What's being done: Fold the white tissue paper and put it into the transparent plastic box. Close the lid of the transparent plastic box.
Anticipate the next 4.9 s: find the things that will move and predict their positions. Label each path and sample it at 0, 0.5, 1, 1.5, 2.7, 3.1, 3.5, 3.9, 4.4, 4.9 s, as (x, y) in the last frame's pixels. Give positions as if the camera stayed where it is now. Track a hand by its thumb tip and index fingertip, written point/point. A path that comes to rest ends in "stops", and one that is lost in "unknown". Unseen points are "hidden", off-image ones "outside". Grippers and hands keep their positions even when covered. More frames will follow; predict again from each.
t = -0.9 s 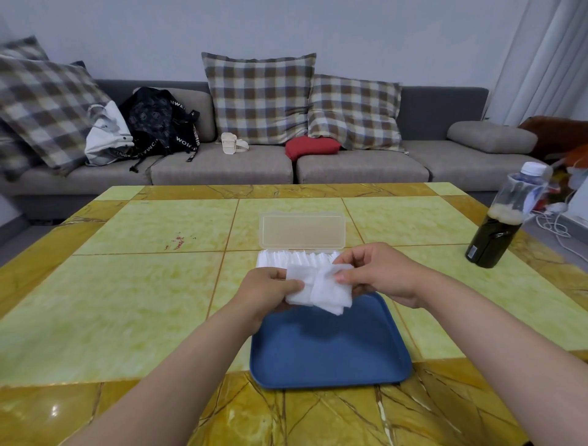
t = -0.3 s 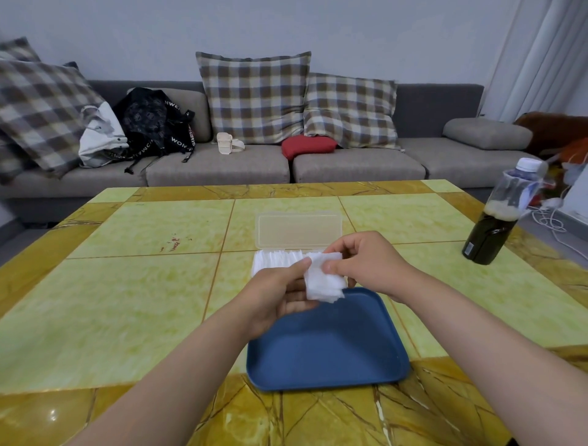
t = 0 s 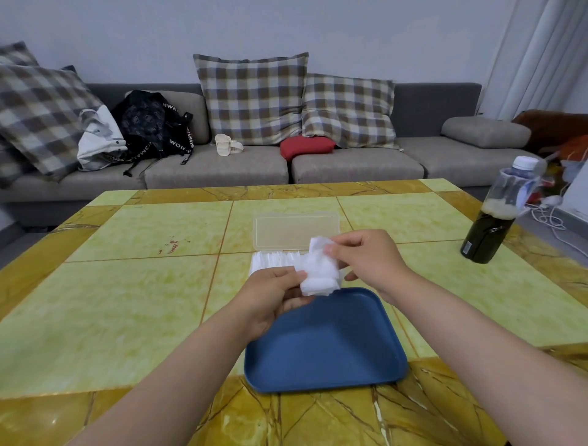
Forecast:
white tissue paper: (320, 269) (321, 278) (308, 266) (351, 227) (320, 248) (312, 254) hidden hidden hidden hidden
left hand: (305, 274)/(315, 277) (306, 271)/(318, 273) (305, 268)/(312, 267) (333, 245)/(336, 239) (304, 261)/(299, 262) (298, 262)/(297, 260) (301, 263)/(306, 255) (306, 281)/(297, 250) (292, 282)/(278, 243) (276, 237)/(268, 215)
right hand: (329, 247)/(325, 245) (324, 267)/(324, 260) (313, 269)/(311, 268) (354, 227)/(352, 227) (328, 256)/(334, 259) (334, 255)/(328, 253) (325, 251)/(331, 254) (331, 240)/(328, 241) (307, 288)/(307, 249) (333, 233)/(324, 219)

